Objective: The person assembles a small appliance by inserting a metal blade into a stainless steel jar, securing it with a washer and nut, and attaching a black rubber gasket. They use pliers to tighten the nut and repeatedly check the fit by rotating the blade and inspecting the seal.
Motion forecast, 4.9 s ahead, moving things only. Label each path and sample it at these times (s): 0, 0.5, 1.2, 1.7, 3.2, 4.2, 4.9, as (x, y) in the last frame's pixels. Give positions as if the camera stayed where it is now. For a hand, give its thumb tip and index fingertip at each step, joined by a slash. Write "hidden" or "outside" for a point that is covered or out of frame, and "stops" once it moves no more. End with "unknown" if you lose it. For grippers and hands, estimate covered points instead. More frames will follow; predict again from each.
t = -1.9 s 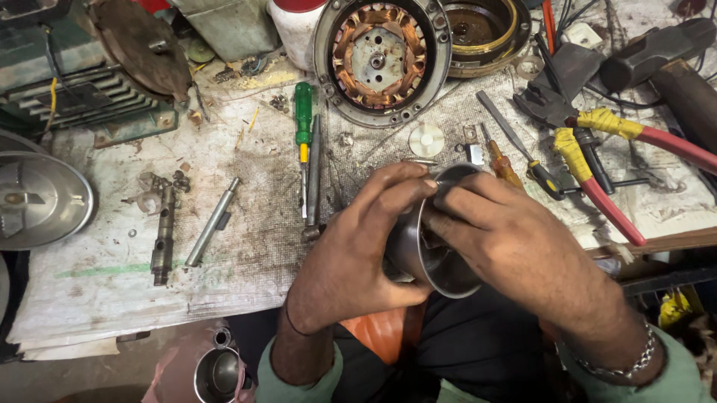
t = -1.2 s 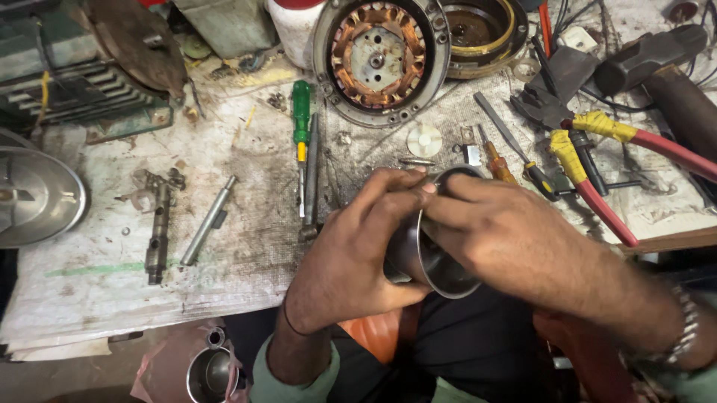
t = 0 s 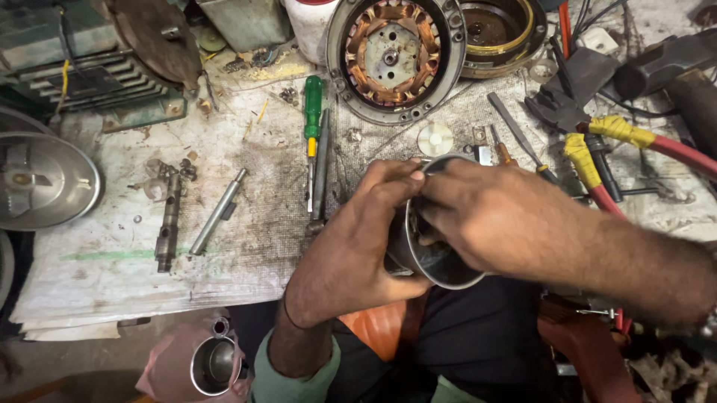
stainless steel mixer jar with black base: (435, 226) (433, 215) (442, 234) (445, 238) (427, 171) (383, 232) (411, 235)
metal mixer blade with shaft: hidden (427, 221) (432, 230) hidden (435, 188) hidden hidden
left hand: (440, 278)/(419, 178) (438, 277)/(417, 168) (440, 291)/(426, 195) (438, 296)/(434, 192) (451, 262)/(360, 134) (399, 281)/(416, 194) (411, 283)/(421, 229)
right hand: (450, 232)/(444, 209) (428, 237)/(427, 209) (426, 257)/(452, 215) (440, 272)/(464, 217) (457, 265)/(471, 127) (450, 246)/(445, 191) (477, 235)/(488, 215)

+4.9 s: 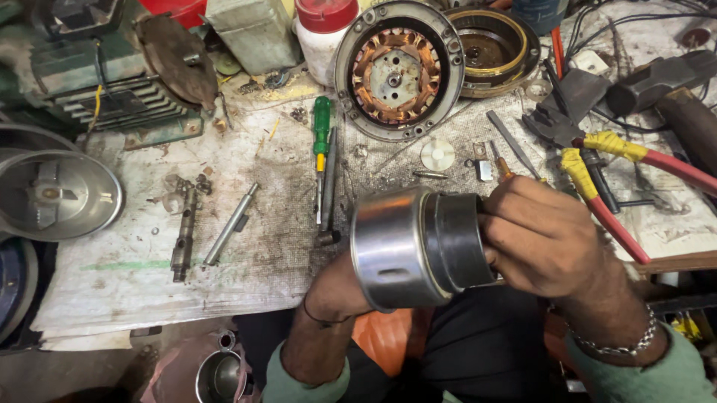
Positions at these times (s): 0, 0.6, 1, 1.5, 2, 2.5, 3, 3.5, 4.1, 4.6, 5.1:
stainless steel mixer jar with black base: (417, 246) (413, 235) (419, 239) (400, 229) (383, 207) (384, 207) (413, 190) (395, 195) (401, 194) stops
metal mixer blade with shaft: hidden hidden hidden hidden hidden hidden (337, 186) (347, 208) (387, 193) (369, 200) (350, 147)
pliers with red and yellow handles: (587, 151) (587, 151) (587, 151) (587, 151) (587, 151) (587, 151) (587, 151) (587, 151) (593, 146) (575, 147) (494, 196)
black rubber coupler: hidden hidden hidden hidden (455, 175) hidden hidden hidden hidden (476, 199) hidden
left hand: (417, 294)/(426, 241) (437, 287)/(434, 215) (437, 278)/(441, 218) (409, 255)/(410, 189) (372, 225)/(374, 201) (370, 230)/(371, 205) (346, 204)/(336, 160) (367, 226)/(345, 172) (392, 215)/(370, 162) (387, 204)/(360, 161) (359, 172)/(346, 124)
right hand: (481, 246)/(491, 226) (467, 296)/(470, 222) (463, 299)/(481, 216) (471, 232)/(459, 194) (474, 181)/(477, 151) (406, 254)/(425, 168) (427, 244)/(489, 120) (424, 247)/(437, 174) (575, 191)/(620, 158) (599, 178)/(592, 170) (526, 260)/(510, 228)

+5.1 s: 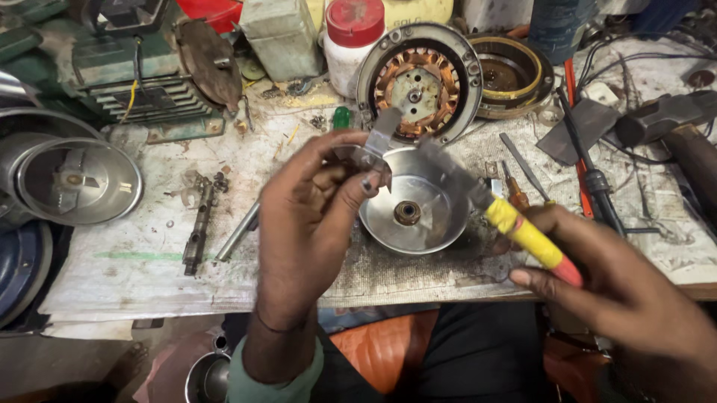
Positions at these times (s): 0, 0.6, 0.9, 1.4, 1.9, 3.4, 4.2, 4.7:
metal mixer blade with shaft: (367, 154) (392, 174) (388, 188) (391, 192) (384, 194) (413, 199) (368, 179) (395, 188)
pliers with red and yellow handles: (502, 213) (500, 221) (489, 224) (487, 223) (479, 221) (514, 211) (495, 198) (496, 215)
left hand: (374, 180)/(366, 133) (398, 195)/(403, 150) (383, 197)/(388, 173) (391, 203)/(386, 186) (389, 202)/(378, 186) (417, 218)/(408, 172) (354, 192)/(354, 171) (392, 201)/(385, 174)
right hand: (529, 279)/(515, 247) (529, 280)/(521, 244) (513, 266)/(501, 203) (511, 252)/(502, 196) (507, 248)/(497, 192) (533, 234)/(550, 179) (507, 255)/(504, 216) (501, 266)/(505, 224)

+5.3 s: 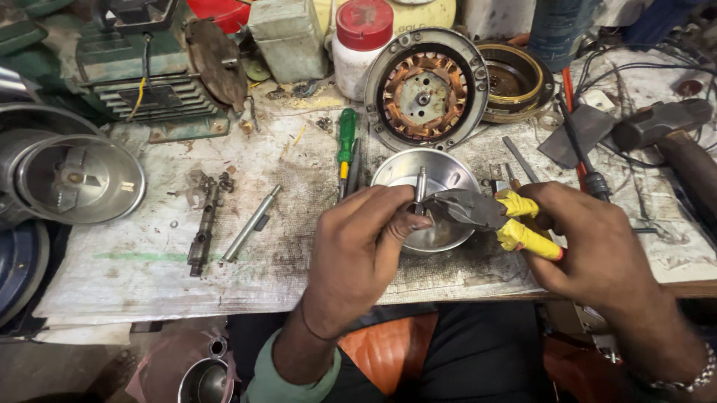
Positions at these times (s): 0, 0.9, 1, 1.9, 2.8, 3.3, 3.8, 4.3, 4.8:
metal mixer blade with shaft: (420, 201) (413, 199) (417, 201) (394, 188) (420, 196) (419, 202) (423, 200) (419, 205) (419, 208)
pliers with red and yellow handles: (513, 219) (502, 211) (507, 215) (639, 185) stops
left hand: (410, 212)/(410, 194) (409, 212)/(404, 193) (417, 218)/(408, 194) (392, 210)/(402, 161) (412, 208)/(414, 190) (406, 194)/(404, 176) (384, 185)/(356, 123) (385, 190)/(364, 128) (383, 195)/(364, 129)
right hand: (525, 243)/(525, 198) (511, 235)/(519, 197) (523, 241)/(528, 179) (638, 228)/(654, 234) (433, 222)/(431, 196) (431, 231)/(433, 181) (441, 223)/(421, 192) (443, 230)/(413, 202) (433, 212)/(424, 202)

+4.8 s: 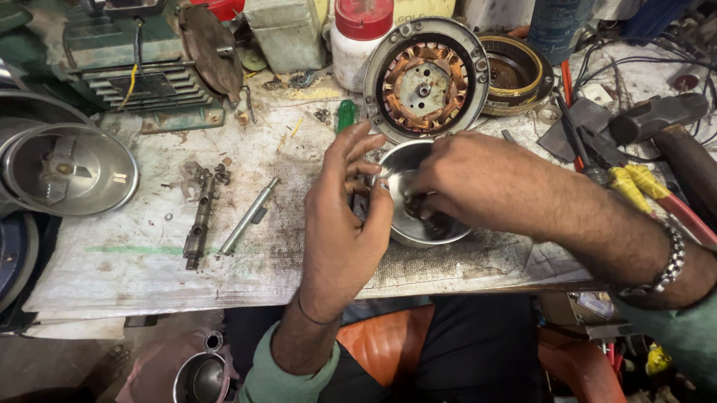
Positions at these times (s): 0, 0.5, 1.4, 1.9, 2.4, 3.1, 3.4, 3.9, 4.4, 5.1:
stainless steel mixer jar with black base: (423, 194) (428, 192) (473, 241) (451, 217) (431, 227) (409, 196) (406, 201) (408, 210) (407, 212) (418, 221)
metal mixer blade with shaft: (417, 201) (420, 201) (471, 231) hidden hidden hidden hidden hidden hidden hidden
left hand: (382, 188)/(363, 121) (411, 246)/(405, 227) (451, 280)/(445, 208) (431, 234)/(422, 197) (406, 213)/(429, 173) (371, 193)/(399, 157) (363, 196)/(389, 164) (364, 204)/(390, 169) (361, 211)/(387, 172) (374, 224)/(399, 175)
right hand: (431, 206)/(422, 195) (475, 245)/(460, 143) (521, 267)/(485, 176) (511, 275)/(502, 193) (521, 289)/(457, 211) (528, 111)/(538, 147) (490, 211)/(463, 184) (480, 199)/(472, 170) (516, 191)/(515, 170) (522, 204)/(515, 184)

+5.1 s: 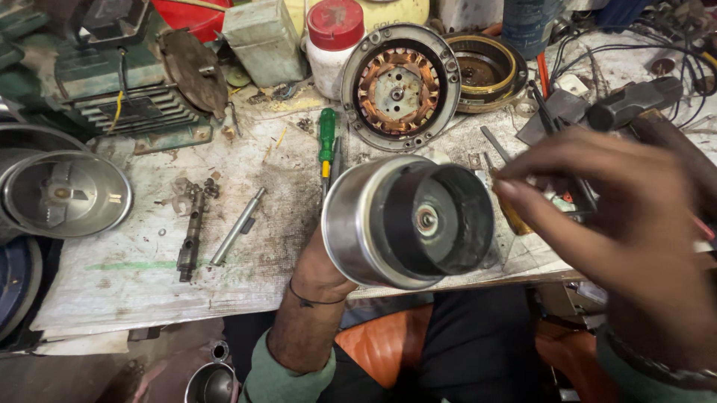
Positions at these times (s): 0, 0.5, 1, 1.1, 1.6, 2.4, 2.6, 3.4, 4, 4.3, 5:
stainless steel mixer jar with black base: (403, 222) (415, 234) (416, 237) (415, 235) (416, 224) (407, 222) (402, 218) (385, 203) (374, 224) (380, 215) (382, 214)
small metal washer: (494, 177) hidden hidden hidden (489, 194) hidden hidden hidden hidden hidden hidden
left hand: (361, 227)/(385, 178) (396, 225)/(415, 177) (412, 280)/(421, 187) (412, 277)/(419, 186) (397, 226)/(407, 168) (396, 228)/(403, 169) (402, 248)/(405, 166) (378, 222)/(370, 169) (358, 223)/(363, 167) (341, 227)/(348, 175) (370, 223)/(376, 161)
right hand: (501, 198)/(494, 179) (481, 261)/(484, 226) (478, 266)/(488, 233) (481, 266)/(486, 231) (506, 212)/(499, 189) (466, 238)/(469, 215) (471, 228)/(473, 208) (494, 179)/(493, 162) (466, 177)/(463, 166) (499, 178)/(492, 158) (448, 239)/(443, 204)

